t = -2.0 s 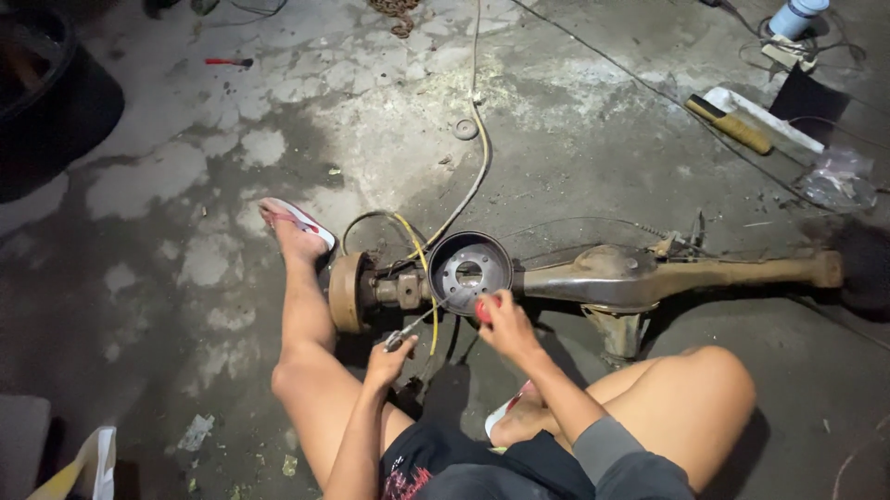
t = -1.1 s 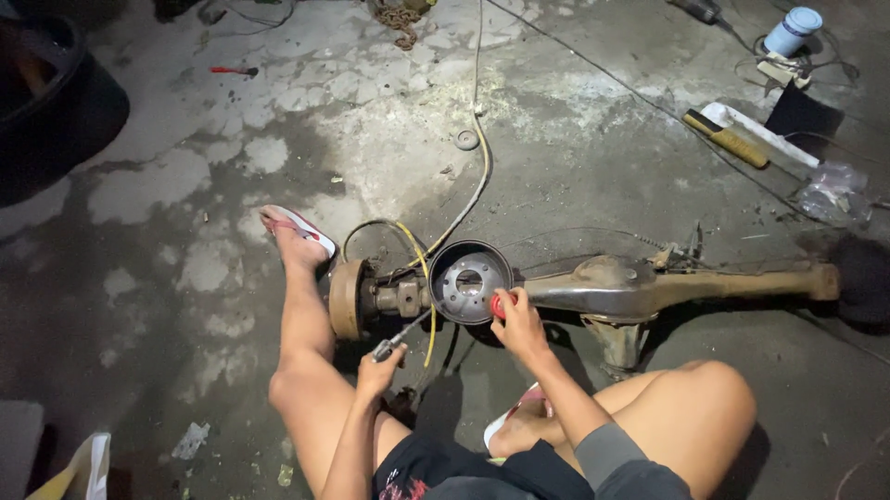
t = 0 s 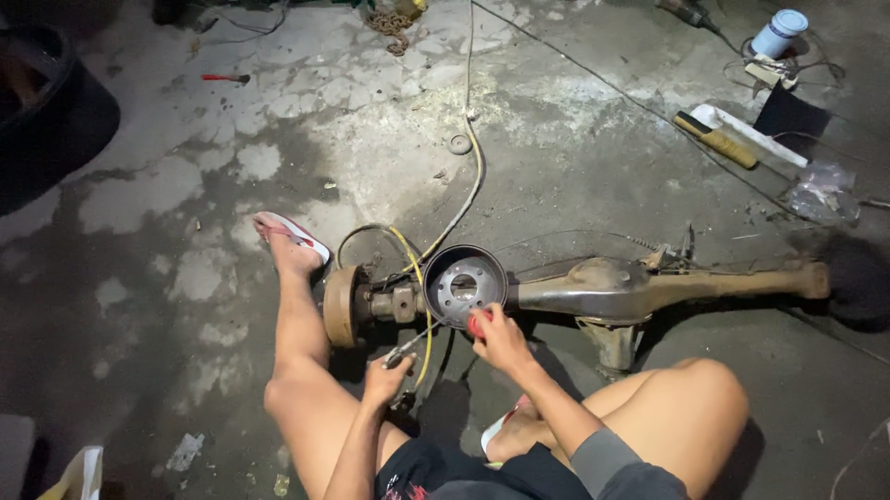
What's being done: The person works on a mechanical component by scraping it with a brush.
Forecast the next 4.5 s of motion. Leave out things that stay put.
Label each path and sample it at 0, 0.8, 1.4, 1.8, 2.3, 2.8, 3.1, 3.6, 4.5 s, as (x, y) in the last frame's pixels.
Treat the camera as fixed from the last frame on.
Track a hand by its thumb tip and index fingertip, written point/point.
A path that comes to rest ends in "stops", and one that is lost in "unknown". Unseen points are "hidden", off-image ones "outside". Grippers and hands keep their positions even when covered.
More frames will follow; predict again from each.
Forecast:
red-handled round brush: (478, 321) (482, 317) (493, 307) (493, 309) (487, 313) (476, 326) (493, 310) (479, 322) (472, 332)
metal air blow gun with hose: (395, 357) (393, 354) (381, 353) (376, 353) (384, 353) (397, 357) (384, 352) (400, 355) (402, 361)
left hand: (412, 356)/(406, 363) (411, 354)/(405, 364) (398, 355)/(394, 366) (392, 356)/(389, 367) (403, 355)/(399, 365) (415, 360)/(408, 364) (401, 355)/(397, 363) (416, 356)/(413, 365) (418, 364)/(414, 372)
right hand: (480, 342)/(476, 314) (481, 339)/(479, 310) (493, 329)/(490, 302) (491, 329)/(488, 301) (484, 335)/(481, 307) (476, 346)/(471, 318) (488, 333)/(487, 304) (480, 343)/(476, 315) (474, 353)/(465, 325)

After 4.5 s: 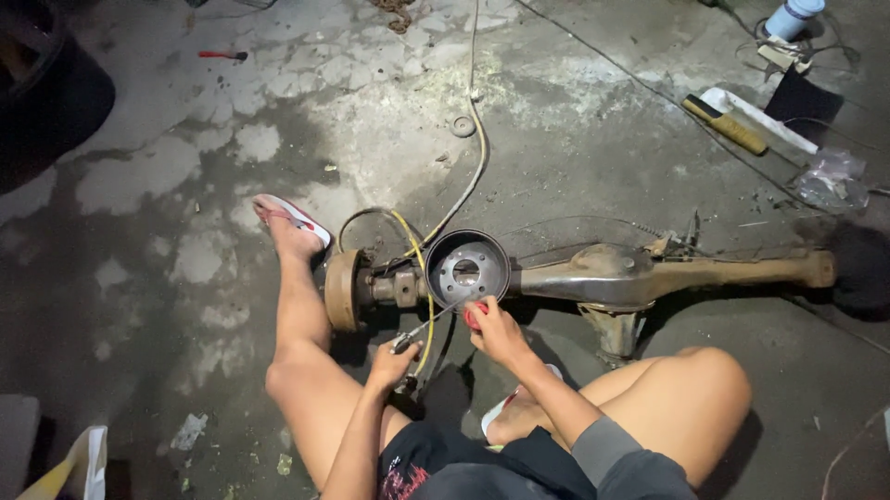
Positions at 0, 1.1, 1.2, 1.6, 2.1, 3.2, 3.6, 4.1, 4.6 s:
red-handled round brush: (474, 314) (502, 291) (490, 295) (494, 291) (484, 302) (486, 300) (480, 307) (501, 287) (486, 303)
metal air blow gun with hose: (403, 342) (377, 333) (394, 334) (388, 332) (400, 336) (394, 339) (394, 339) (379, 333) (391, 336)
left hand: (420, 344)/(415, 352) (395, 333)/(391, 344) (416, 336)/(408, 344) (408, 334)/(403, 344) (419, 335)/(412, 347) (415, 339)/(411, 352) (414, 340)/(410, 352) (398, 334)/(394, 348) (409, 340)/(402, 349)
right hand: (476, 335)/(468, 307) (501, 306)/(502, 280) (488, 316)/(487, 289) (490, 311)/(489, 284) (484, 324)/(477, 298) (484, 321)/(482, 295) (479, 329)/(473, 301) (498, 305)/(496, 279) (484, 324)/(481, 297)

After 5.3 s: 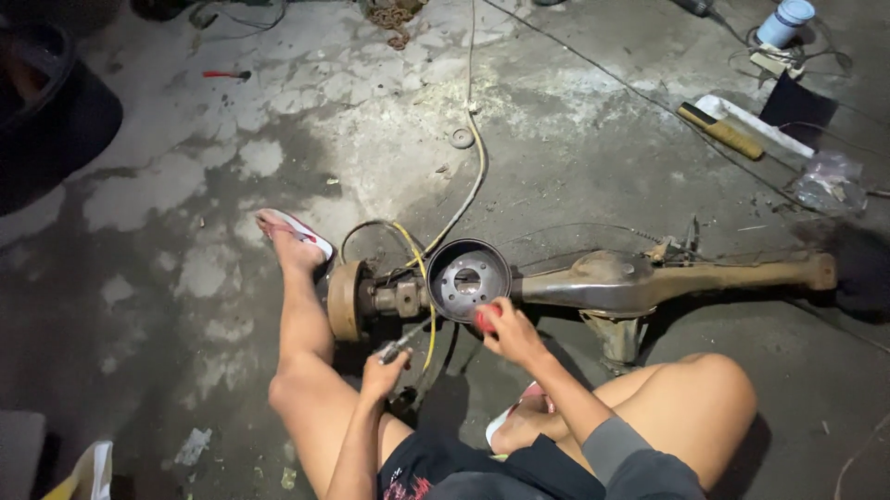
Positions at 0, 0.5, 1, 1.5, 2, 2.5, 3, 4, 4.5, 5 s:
red-handled round brush: (485, 317) (493, 309) (503, 300) (487, 315) (496, 303) (495, 305) (493, 312) (491, 313) (507, 301) (512, 290)
right hand: (488, 337)/(480, 311) (491, 328)/(488, 302) (499, 318)/(498, 290) (488, 337)/(478, 310) (494, 328)/(491, 298) (491, 330)/(489, 301) (493, 331)/(487, 305) (492, 333)/(487, 310) (503, 320)/(501, 294) (509, 306)/(508, 281)

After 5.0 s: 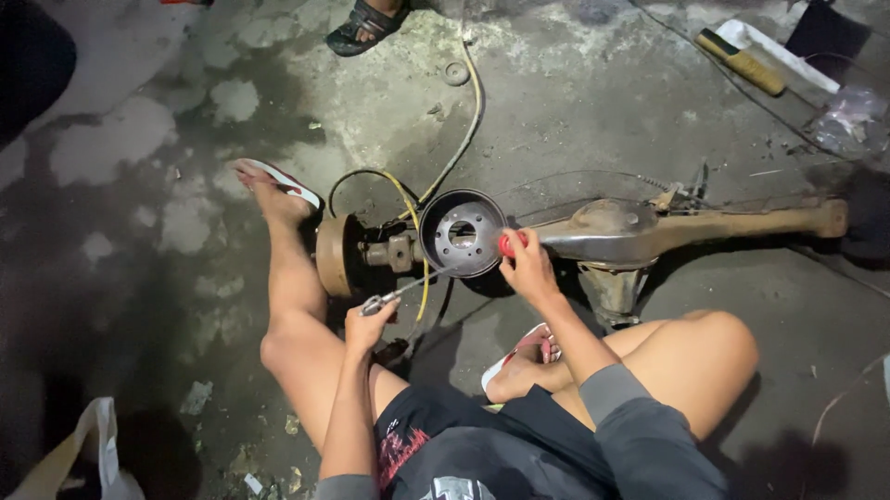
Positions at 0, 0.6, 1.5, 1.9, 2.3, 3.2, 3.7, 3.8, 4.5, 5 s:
round metal brake drum: (463, 233) (463, 233) (463, 233) (463, 233) (463, 233) (468, 238) (466, 235) (466, 236) (465, 218) (455, 215)
red-handled round brush: (509, 243) (501, 250) (475, 274) (490, 264) (503, 274) (509, 188) (510, 191) (511, 192) (522, 183) (532, 195)
metal air blow gun with hose: (377, 303) (356, 298) (348, 302) (352, 301) (343, 289) (410, 222) (413, 223) (413, 223) (409, 222) (387, 232)
left hand: (400, 303)/(390, 314) (378, 294)/(365, 294) (368, 294)/(355, 296) (372, 295)/(365, 301) (356, 277)/(350, 280) (421, 229)/(402, 224) (423, 230)/(407, 228) (424, 230)/(407, 230) (424, 220)/(409, 221) (409, 229)/(406, 227)
right hand: (506, 260)/(504, 234) (498, 267)/(496, 239) (476, 294)/(470, 267) (486, 282)/(487, 254) (504, 284)/(508, 259) (522, 169)/(512, 185) (528, 182)/(507, 187) (527, 179)/(507, 185) (544, 173)/(530, 171) (551, 193)/(516, 188)

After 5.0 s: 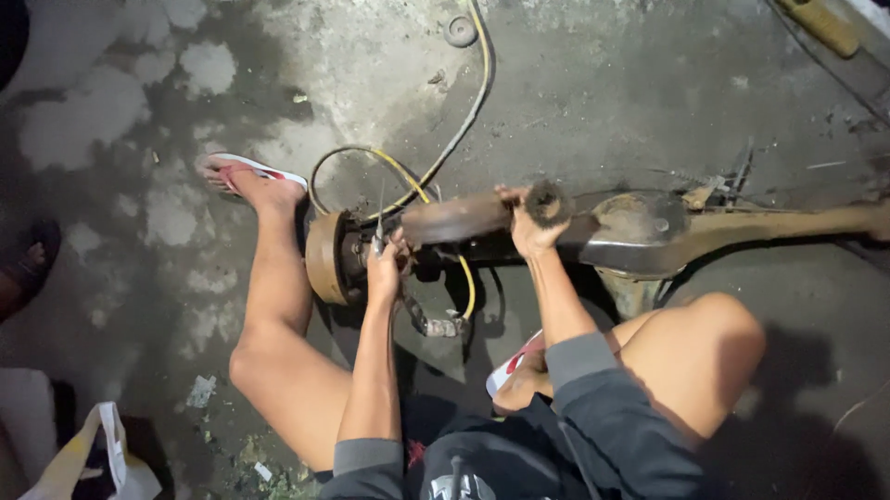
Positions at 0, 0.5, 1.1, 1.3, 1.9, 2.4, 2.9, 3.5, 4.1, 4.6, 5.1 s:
round metal brake drum: (456, 221) (462, 254) (471, 254) (477, 245) (483, 207) (489, 222) (491, 230) stops
red-handled round brush: (545, 204) (526, 232) (530, 235) (531, 204) (488, 216) (485, 242) (483, 244) (469, 258) (468, 250) (460, 209) (462, 220)
metal air blow gun with hose: (378, 243) (388, 263) (402, 271) (422, 277) (275, 320) (256, 327) (359, 306) (363, 289) (381, 294) (372, 306) (380, 310)
left hand: (403, 241)/(400, 236) (420, 267)/(403, 255) (431, 274)/(419, 262) (448, 278)/(432, 263) (305, 336)/(264, 309) (291, 310)/(256, 315) (377, 294)/(379, 291) (374, 286)/(372, 282) (392, 289)/(391, 299) (384, 301)/(384, 305) (392, 305)/(388, 306)
right hand: (568, 202)/(526, 196) (550, 222)/(525, 224) (547, 215)/(525, 229) (554, 186)/(529, 188) (499, 213)/(494, 213) (492, 244)/(488, 237) (497, 238)/(488, 236) (467, 256)/(476, 257) (465, 249)/(482, 252) (457, 223)/(459, 210) (470, 233)/(461, 212)

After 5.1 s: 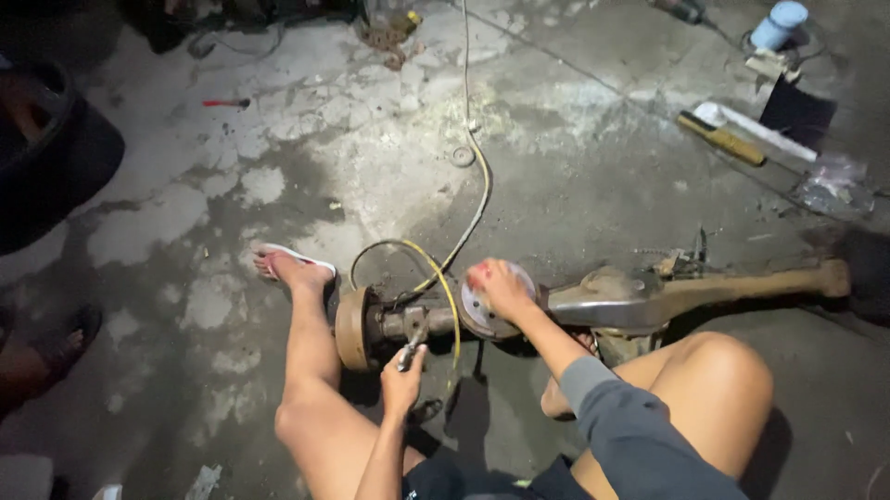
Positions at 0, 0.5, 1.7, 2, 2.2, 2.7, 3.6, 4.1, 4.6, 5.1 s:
red-handled round brush: (476, 278) (505, 264) (518, 260) (532, 285) (520, 307) (516, 334) (537, 319) (504, 332) (511, 330) (506, 315)
metal air blow gun with hose: (407, 356) (406, 369) (395, 360) (403, 365) (416, 369) (409, 365) (396, 367) (405, 370) (397, 373) (416, 378)
left hand: (419, 349)/(414, 353) (420, 363)/(421, 371) (408, 356)/(405, 359) (417, 359)/(415, 366) (430, 367)/(422, 382) (421, 359)/(418, 370) (410, 361)/(407, 369) (422, 366)/(416, 371) (412, 366)/(407, 375) (432, 376)/(424, 387)
right hand: (483, 289)/(475, 271) (502, 271)/(505, 258) (513, 272)/(518, 249) (528, 291)/(533, 274) (517, 319)/(520, 294) (511, 347)/(511, 324) (530, 325)/(537, 303) (501, 348)/(498, 321) (506, 346)/(510, 320) (502, 331)/(504, 305)

